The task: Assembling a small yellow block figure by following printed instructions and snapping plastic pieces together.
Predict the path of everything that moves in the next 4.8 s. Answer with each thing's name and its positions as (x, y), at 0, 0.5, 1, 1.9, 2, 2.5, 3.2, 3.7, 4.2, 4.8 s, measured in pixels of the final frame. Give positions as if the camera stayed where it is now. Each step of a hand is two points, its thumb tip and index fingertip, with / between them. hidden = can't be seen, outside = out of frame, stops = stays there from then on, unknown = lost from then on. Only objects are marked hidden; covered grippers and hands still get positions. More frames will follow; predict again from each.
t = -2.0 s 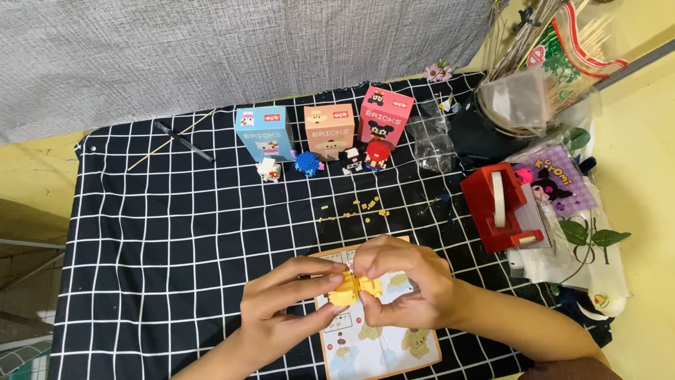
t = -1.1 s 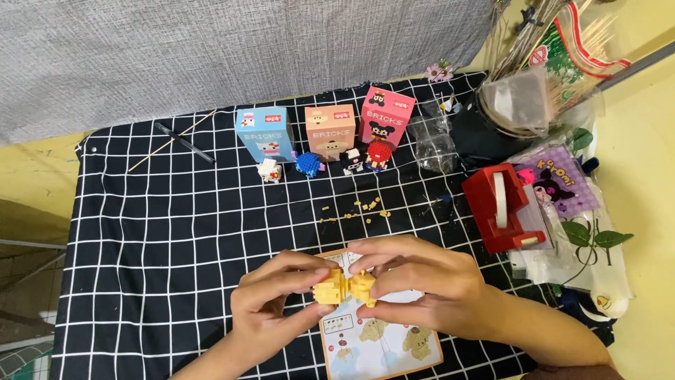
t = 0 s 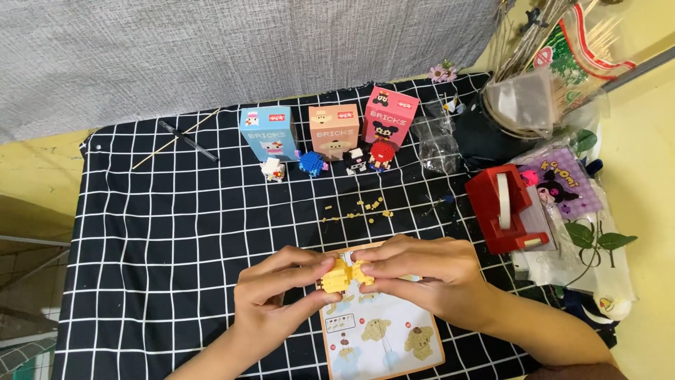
yellow block figure head: (334, 279) (335, 279) (332, 271) (344, 280) (344, 274) (311, 232) (324, 253) (347, 286) (348, 290) (352, 298)
yellow block figure body: (362, 273) (361, 276) (360, 268) (371, 273) (369, 268) (364, 237) (370, 252) stops
small black brick separator tool: hidden hidden (382, 269) (382, 269) (382, 269) (382, 269) (361, 272) (355, 283) (349, 290) (358, 303)
left hand: (338, 298)/(332, 264) (337, 304)/(333, 262) (335, 294)/(330, 257) (348, 302)/(342, 267) (347, 294)/(340, 262) (309, 245)/(302, 220) (320, 268)/(323, 226) (347, 308)/(348, 258) (349, 315)/(348, 264) (348, 320)/(362, 273)
right hand: (367, 295)/(365, 271) (368, 303)/(364, 270) (360, 290)/(359, 253) (359, 285)/(363, 260) (358, 279)/(363, 255) (362, 246)/(358, 238) (372, 276)/(371, 276) (368, 293)/(369, 283) (372, 295)/(367, 290) (376, 313)/(374, 295)

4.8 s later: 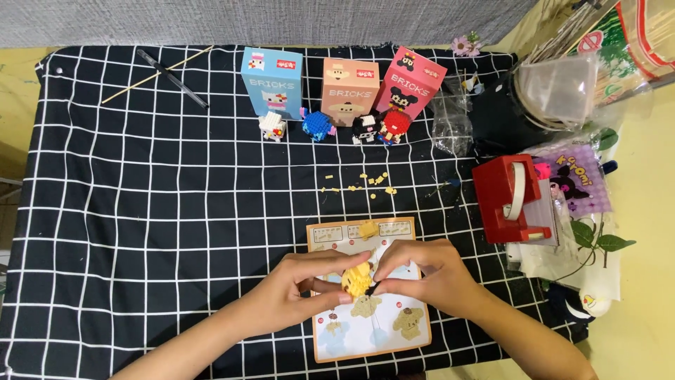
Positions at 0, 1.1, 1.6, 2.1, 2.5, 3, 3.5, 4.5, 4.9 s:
yellow block figure head: (356, 279) (358, 287) (362, 301) (361, 297) (360, 288) (359, 278) stops
small black brick separator tool: (372, 288) (373, 293) (375, 306) (378, 302) (379, 296) (377, 283) stops
left hand: (350, 301)/(369, 254) (354, 306)/(372, 279) (356, 319)/(375, 293) (357, 317)/(375, 285) (355, 310)/(372, 279) (354, 298)/(368, 269) (353, 296)/(369, 248) (351, 294)/(362, 249) (353, 301)/(363, 254)
right hand: (377, 296)/(378, 277) (375, 296)/(375, 290) (375, 310)/(375, 301) (375, 310)/(378, 295) (372, 301)/(377, 289) (372, 285)/(376, 277) (376, 291)/(373, 275) (376, 288)/(373, 275) (377, 295)/(372, 282)

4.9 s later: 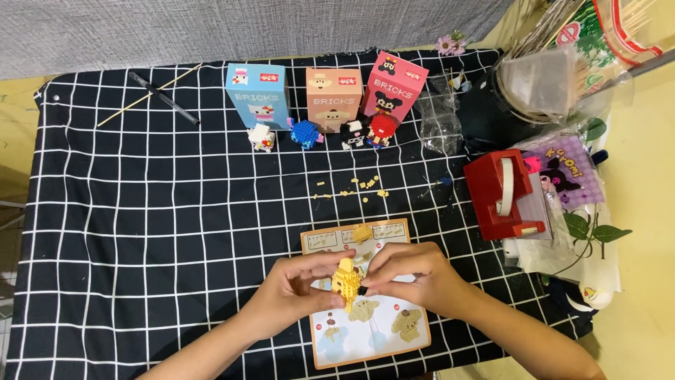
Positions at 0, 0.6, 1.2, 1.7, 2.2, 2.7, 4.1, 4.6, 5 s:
yellow block figure head: (346, 282) (345, 279) (343, 281) (339, 284) (339, 285) (334, 276) (332, 261) (329, 255) (332, 271)
small black brick separator tool: (363, 290) (363, 288) (379, 259) (363, 288) (355, 293) (351, 277) (349, 258) (357, 248) (353, 276)
left hand: (344, 305)/(354, 257) (345, 302)/(355, 255) (352, 304)/(354, 263) (355, 302)/(354, 264) (354, 305)/(349, 272) (351, 295)/(341, 264) (349, 274)/(342, 249) (338, 272)/(336, 238) (344, 290)/(337, 256)
right hand: (369, 297)/(363, 285) (368, 296)/(363, 284) (379, 271)/(371, 253) (370, 302)/(379, 290) (364, 308)/(365, 298) (360, 291)/(366, 287) (354, 272)/(357, 261) (367, 254)/(369, 243) (360, 286)/(359, 281)

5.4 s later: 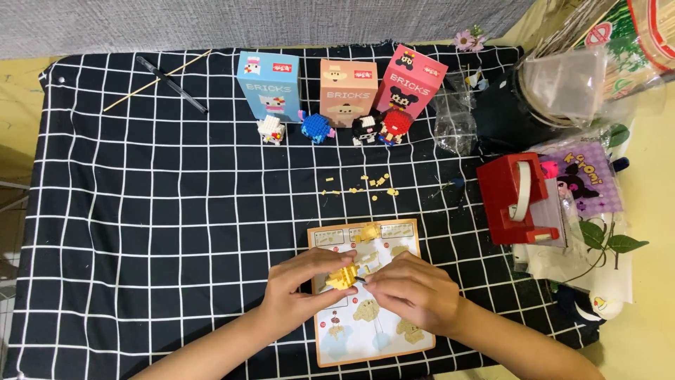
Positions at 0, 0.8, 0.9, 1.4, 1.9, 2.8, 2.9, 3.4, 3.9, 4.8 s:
yellow block figure head: (342, 278) (342, 272) (341, 272) (344, 266) (344, 266) (317, 223) (321, 227) (331, 236) (344, 256) (343, 252)
yellow block figure body: (370, 231) (370, 231) (370, 231) (370, 231) (370, 231) (366, 233) (364, 235) (380, 248) (366, 264) (362, 261)
left hand: (354, 298)/(350, 263) (354, 290)/(347, 257) (353, 290)/(346, 257) (352, 283)/(354, 248) (356, 281)/(356, 251) (304, 222)/(320, 201) (305, 227)/(322, 205) (323, 247)/(329, 215) (344, 278)/(345, 240) (344, 273)/(343, 240)
right hand: (368, 292)/(367, 286) (362, 290)/(362, 284) (361, 290)/(361, 285) (363, 273)/(361, 262) (358, 277)/(357, 269) (373, 243)/(365, 223) (372, 243)/(362, 229) (379, 257)/(376, 226) (368, 274)/(367, 253) (369, 271)/(363, 250)

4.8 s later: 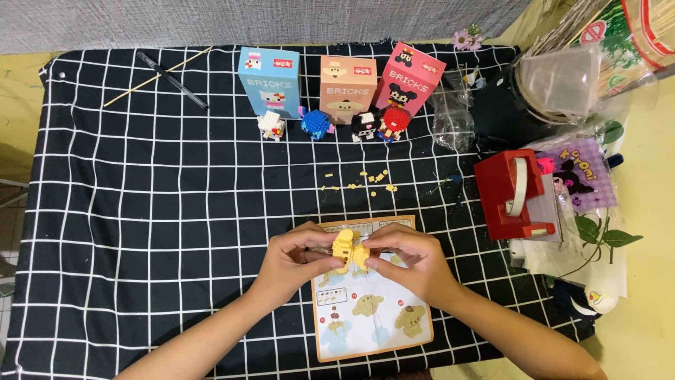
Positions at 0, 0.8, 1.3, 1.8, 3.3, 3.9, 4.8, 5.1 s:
yellow block figure head: (343, 246) (344, 247) (346, 261) (348, 283) (349, 251) (352, 267) stops
yellow block figure body: (361, 255) (360, 256) (364, 263) (366, 282) (354, 269) (359, 285) (365, 284) (365, 280)
left hand: (344, 267)/(342, 235) (343, 265)/(343, 233) (343, 273)/(346, 253) (341, 292)/(346, 281) (347, 280)/(341, 236) (355, 299)/(350, 252) (349, 288)/(348, 248) (350, 285)/(341, 260)
right hand: (368, 265)/(362, 244) (369, 265)/(364, 246) (370, 276)/(371, 255) (380, 292)/(378, 282) (363, 283)/(370, 226) (365, 291)/(367, 259) (371, 288)/(372, 259) (361, 298)/(378, 256)

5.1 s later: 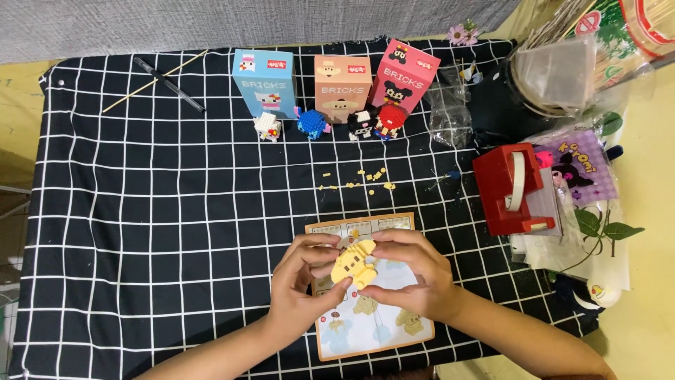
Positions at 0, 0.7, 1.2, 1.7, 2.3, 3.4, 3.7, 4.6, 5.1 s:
yellow block figure head: (352, 260) (351, 283) (350, 284) (347, 241) (349, 242) (351, 243) (351, 244) (357, 237) (356, 241)
yellow block figure body: (364, 277) (370, 286) (369, 287) (361, 254) (354, 260) stops
left hand: (349, 282)/(339, 257) (356, 322)/(351, 262) (354, 322)/(348, 264) (344, 264)/(332, 220) (350, 270)/(343, 226) (351, 268)/(344, 222) (351, 269)/(347, 224) (346, 271)/(345, 256) (345, 274)/(347, 261)
right hand: (360, 295)/(376, 252) (373, 297)/(373, 269) (371, 296)/(372, 272) (367, 270)/(367, 239) (358, 269)/(360, 222) (361, 265)/(363, 230) (361, 264)/(360, 230) (364, 264)/(365, 227) (365, 266)/(362, 231)

